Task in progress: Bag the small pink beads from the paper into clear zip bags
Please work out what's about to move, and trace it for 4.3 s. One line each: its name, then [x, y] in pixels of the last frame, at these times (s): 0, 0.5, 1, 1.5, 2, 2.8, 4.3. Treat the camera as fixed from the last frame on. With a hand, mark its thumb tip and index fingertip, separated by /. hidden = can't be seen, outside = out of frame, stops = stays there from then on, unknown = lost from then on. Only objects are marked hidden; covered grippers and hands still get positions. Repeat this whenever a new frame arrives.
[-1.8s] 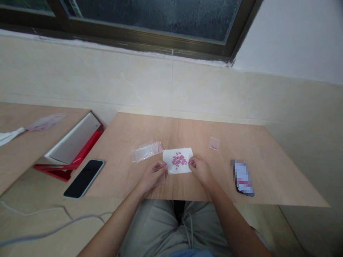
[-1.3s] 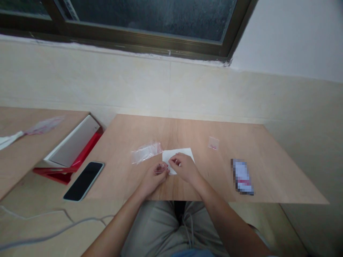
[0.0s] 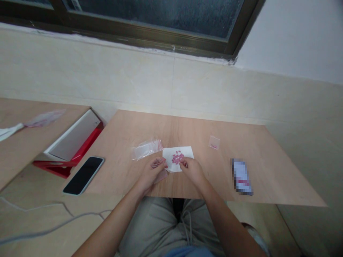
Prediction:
small clear zip bag: [160, 172] [161, 172] [161, 170] [160, 170] [162, 169] [178, 178] [183, 177]
left hand: [168, 163]/[166, 163] [168, 164]/[166, 163] [169, 166]/[168, 165] [169, 165]/[166, 164] [171, 168]/[169, 165] [178, 168]/[183, 170] [178, 172]/[178, 172]
right hand: [181, 163]/[180, 165] [178, 164]/[179, 165] [182, 148]/[180, 149] [177, 163]/[178, 162] [184, 150]/[182, 152] [186, 178]/[181, 177] [188, 175]/[185, 174]

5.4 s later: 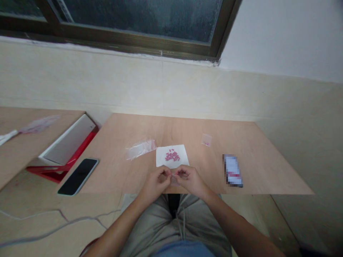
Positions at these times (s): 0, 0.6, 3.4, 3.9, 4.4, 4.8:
small clear zip bag: [174, 177] [174, 179] hidden [168, 177] [192, 153] [204, 139]

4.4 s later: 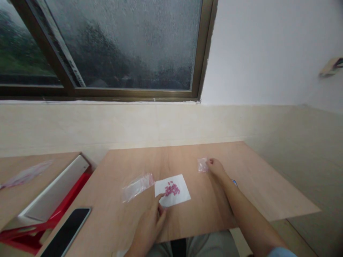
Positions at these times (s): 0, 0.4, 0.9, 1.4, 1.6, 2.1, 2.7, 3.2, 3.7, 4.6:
small clear zip bag: [194, 184] [204, 168] stops
small clear zip bag: hidden hidden [145, 184] [144, 191] [160, 204] [172, 215] [170, 216] [173, 210] [169, 214] [165, 208]
left hand: [165, 209]/[164, 197] [144, 192]/[143, 185] [144, 192]/[142, 178] [150, 194]/[151, 185] [165, 208]/[164, 194] [175, 224]/[177, 209] [174, 219]/[175, 212] [175, 218]/[176, 202] [175, 219]/[176, 208] [171, 210]/[168, 201]

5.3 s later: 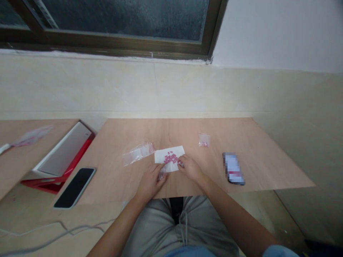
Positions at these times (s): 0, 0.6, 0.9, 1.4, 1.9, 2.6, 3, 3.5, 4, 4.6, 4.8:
small clear zip bag: [162, 173] [159, 173] [157, 173] [155, 172] [153, 169] stops
left hand: [166, 174]/[167, 166] [163, 175]/[163, 167] [160, 175]/[163, 167] [160, 171]/[160, 165] [157, 169]/[158, 163] [157, 171]/[157, 167] [157, 170]/[157, 165] [156, 170]/[156, 164] [157, 169]/[157, 165] [156, 168]/[155, 163] [155, 169]/[156, 162]
right hand: [180, 165]/[178, 164] [179, 165]/[177, 165] [178, 166]/[177, 167] [160, 167]/[158, 166] [173, 154]/[173, 154] [161, 158]/[162, 158] [173, 154]/[173, 155] [169, 148]/[169, 150] [173, 151]/[172, 153] [170, 144]/[169, 146] [157, 156]/[156, 157]

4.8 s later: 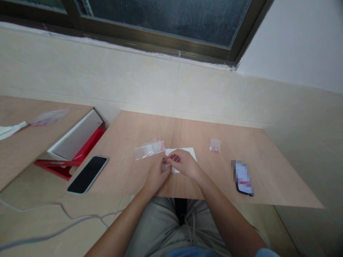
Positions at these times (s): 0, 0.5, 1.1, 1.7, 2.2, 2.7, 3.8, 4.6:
small clear zip bag: [166, 166] [164, 168] [165, 167] [164, 167] [162, 165] [164, 168] [170, 174] [164, 163]
left hand: [170, 166]/[171, 160] [170, 161]/[171, 158] [173, 164]/[172, 161] [171, 162]/[170, 160] [170, 160]/[169, 159] [169, 158]/[169, 157] [173, 162]/[173, 163] [171, 163]/[167, 162]
right hand: [173, 154]/[172, 155] [180, 154]/[182, 155] [178, 143]/[177, 143] [180, 156]/[180, 155] [176, 150]/[175, 150] [176, 155]/[175, 156] [171, 182]/[169, 181] [188, 165]/[188, 164]

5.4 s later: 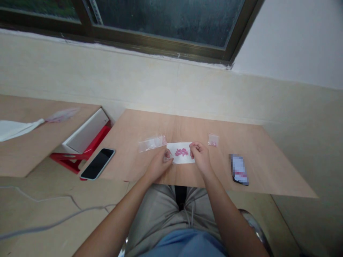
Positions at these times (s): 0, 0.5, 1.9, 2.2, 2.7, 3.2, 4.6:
small clear zip bag: [167, 157] [173, 165] [189, 165] [190, 165] [193, 162] [217, 140] [219, 138]
left hand: [172, 159]/[172, 155] [178, 154]/[179, 154] [186, 165]/[186, 166] [187, 165]/[187, 166] [182, 159]/[181, 159] [167, 147]/[166, 148] [175, 157]/[175, 149]
right hand: [188, 147]/[187, 148] [199, 152]/[198, 153] [189, 166]/[188, 167] [189, 165]/[188, 168] [195, 161]/[197, 164] [220, 139]/[219, 140] [202, 156]/[198, 153]

